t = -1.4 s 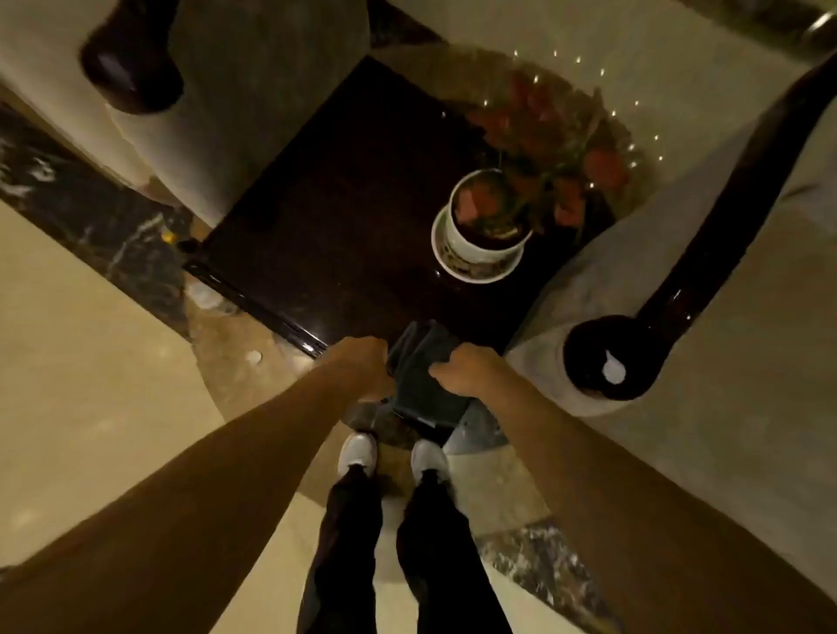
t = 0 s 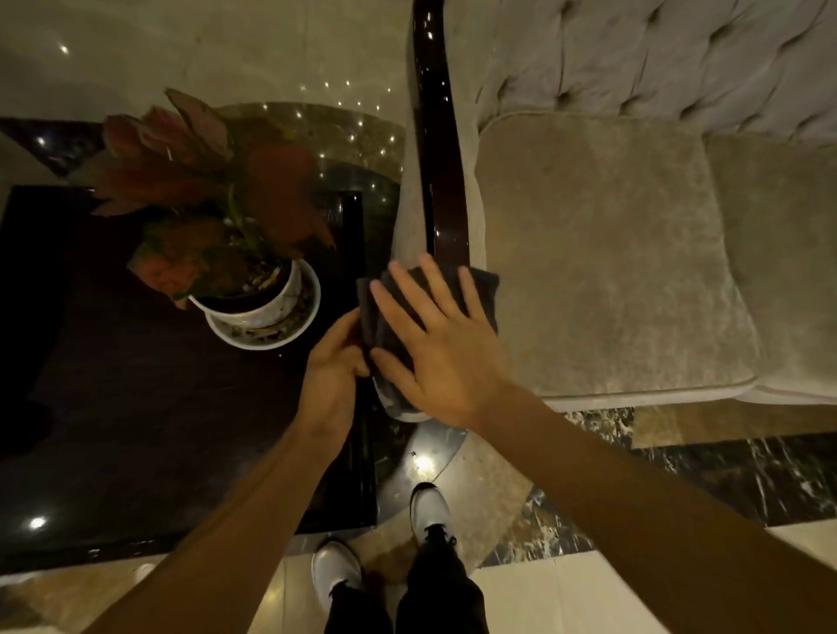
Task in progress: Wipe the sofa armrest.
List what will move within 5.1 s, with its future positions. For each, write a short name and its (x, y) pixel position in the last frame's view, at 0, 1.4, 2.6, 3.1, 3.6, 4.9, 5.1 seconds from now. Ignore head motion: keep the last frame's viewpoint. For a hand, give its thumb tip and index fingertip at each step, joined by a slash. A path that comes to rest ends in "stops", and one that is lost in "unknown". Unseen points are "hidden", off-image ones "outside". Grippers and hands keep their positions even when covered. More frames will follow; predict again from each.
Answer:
dark grey rag: (426, 318) hidden hidden outside outside outside outside

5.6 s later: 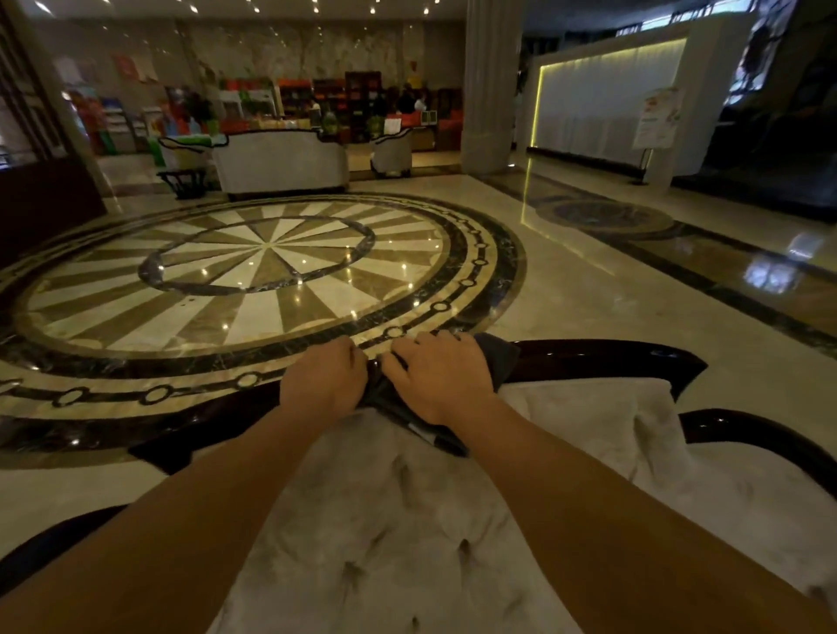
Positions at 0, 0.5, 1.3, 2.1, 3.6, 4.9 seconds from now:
dark grey rag: (435, 392) (593, 378) (706, 431) outside outside outside
left hand: (359, 343)/(357, 362) (534, 346)/(523, 351) (680, 390)/(666, 384) outside outside outside
right hand: (383, 352)/(399, 358) (556, 333)/(556, 347) (689, 414)/(682, 422) outside outside outside

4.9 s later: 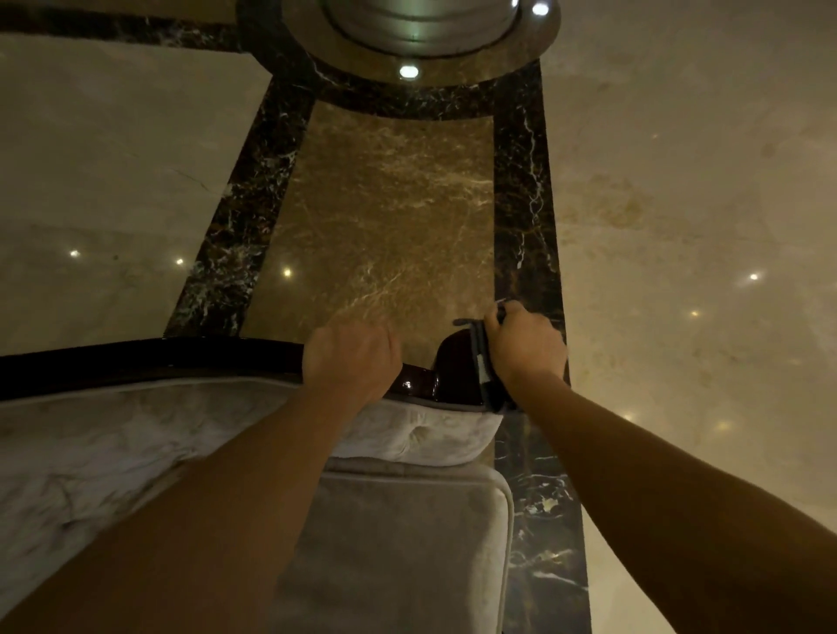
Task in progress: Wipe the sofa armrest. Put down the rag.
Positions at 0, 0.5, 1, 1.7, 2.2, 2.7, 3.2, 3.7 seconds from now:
dark grey rag: (494, 362) (223, 542) hidden hidden hidden hidden hidden hidden
left hand: (378, 336)/(368, 363) (206, 389)/(220, 425) unknown

